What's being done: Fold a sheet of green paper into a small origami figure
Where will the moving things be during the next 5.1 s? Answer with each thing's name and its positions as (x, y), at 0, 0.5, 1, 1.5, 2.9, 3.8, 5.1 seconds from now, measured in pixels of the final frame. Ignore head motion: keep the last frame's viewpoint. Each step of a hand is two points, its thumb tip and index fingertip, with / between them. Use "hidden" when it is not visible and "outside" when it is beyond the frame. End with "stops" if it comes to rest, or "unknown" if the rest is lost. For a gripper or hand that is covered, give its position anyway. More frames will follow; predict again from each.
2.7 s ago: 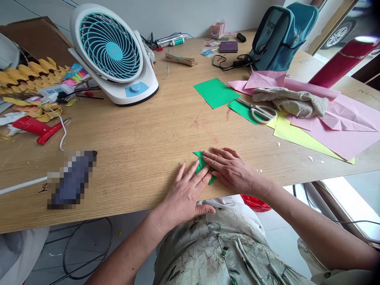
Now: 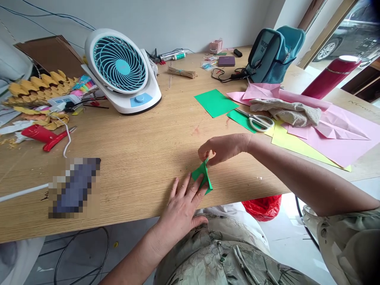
folded green origami paper: (202, 175) (205, 175) (210, 177) (203, 171) (202, 175) (208, 173) (204, 171)
left hand: (209, 220)/(209, 185) (210, 219)/(209, 185) (215, 213)/(208, 181) (201, 170)/(201, 170) (198, 167)/(199, 159) (207, 190)/(207, 173) (211, 210)/(207, 182)
right hand: (209, 166)/(206, 165) (206, 168)/(208, 163) (207, 167)/(207, 165) (210, 169)/(211, 158) (207, 165)/(203, 153) (211, 166)/(198, 161) (211, 166)/(209, 171)

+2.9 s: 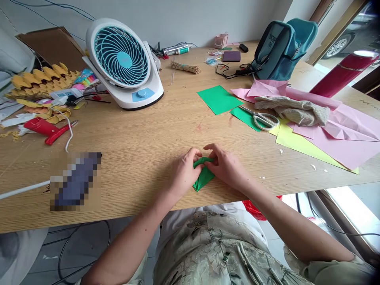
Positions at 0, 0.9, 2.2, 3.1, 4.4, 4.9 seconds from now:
folded green origami paper: (204, 173) (209, 171) (205, 169) (195, 168) stops
left hand: (199, 164)/(201, 157) (208, 188)/(209, 170) (212, 208)/(208, 180) (202, 185)/(200, 186) (196, 194)/(203, 181) (207, 205)/(204, 183)
right hand: (208, 163)/(205, 150) (212, 164)/(199, 158) (213, 164)/(210, 168) (208, 166)/(207, 169) (200, 165)/(206, 164) (201, 159)/(202, 159)

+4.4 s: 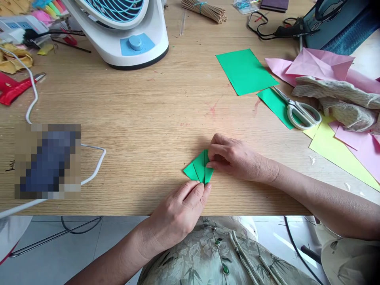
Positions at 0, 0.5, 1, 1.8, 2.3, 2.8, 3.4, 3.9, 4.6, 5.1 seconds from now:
folded green origami paper: (200, 168) (201, 166) (200, 167) (199, 174) (202, 173) (205, 176) (204, 176) (205, 177) (207, 176) (204, 175)
left hand: (200, 202)/(210, 186) (213, 218)/(211, 187) (215, 230)/(212, 187) (185, 198)/(191, 195) (186, 192)/(193, 179) (193, 197)/(191, 176) (194, 199)/(190, 176) (193, 200)/(192, 176) (194, 198)/(193, 176) (205, 205)/(196, 177)
right hand: (208, 163)/(215, 163) (211, 156)/(211, 157) (207, 158)/(208, 153) (201, 171)/(198, 167) (206, 165)/(205, 165) (211, 163)/(205, 168) (212, 171)/(203, 172) (216, 172)/(205, 173) (226, 177)/(210, 171) (214, 200)/(201, 175)

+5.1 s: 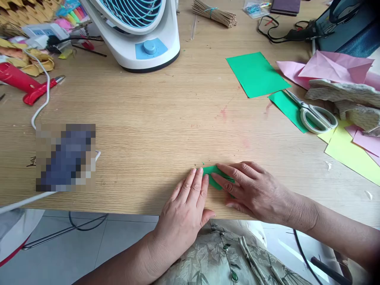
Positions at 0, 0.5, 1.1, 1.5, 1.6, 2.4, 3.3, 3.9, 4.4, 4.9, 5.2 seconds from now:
folded green origami paper: (214, 177) (215, 178) (213, 177) (214, 178) (214, 177) (233, 149) (232, 150) (226, 149) (226, 157) (237, 167) (246, 160)
left hand: (216, 208)/(207, 178) (236, 213)/(211, 166) (216, 200)/(198, 164) (213, 197)/(201, 163) (209, 188)/(202, 161) (240, 156)/(219, 155) (236, 158)/(218, 165) (231, 154)/(213, 153) (234, 156)/(216, 161) (240, 166)/(230, 154) (240, 170)/(236, 149)
right hand: (225, 203)/(212, 176) (221, 210)/(214, 173) (221, 208)/(216, 173) (222, 208)/(215, 174) (222, 208)/(214, 174) (244, 166)/(233, 151) (232, 163)/(237, 136) (233, 164)/(237, 134) (230, 166)/(221, 163) (257, 162)/(243, 163) (274, 141)/(268, 139)

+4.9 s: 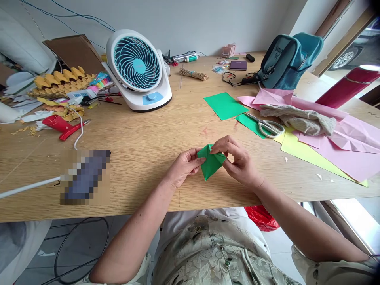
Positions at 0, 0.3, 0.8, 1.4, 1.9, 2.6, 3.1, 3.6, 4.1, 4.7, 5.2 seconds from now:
folded green origami paper: (210, 161) (217, 156) (213, 161) (208, 167) (205, 165) (205, 161) (206, 161) (206, 160) (201, 158) stops
left hand: (211, 159)/(209, 156) (212, 162)/(211, 151) (209, 158)/(207, 155) (212, 164)/(206, 155) (210, 166)/(205, 154) (210, 168)/(209, 152) (212, 168)/(210, 149) (212, 172)/(211, 147) (207, 159)/(207, 147) (209, 157)/(205, 149) (209, 157)/(206, 155)
right hand: (220, 154)/(211, 156) (226, 140)/(227, 141) (214, 160)/(215, 157) (216, 168)/(210, 168) (215, 164)/(210, 164) (210, 157)/(212, 157) (210, 156)/(212, 154) (212, 156)/(214, 154) (209, 157)/(207, 150) (211, 154)/(209, 148) (208, 157)/(207, 152)

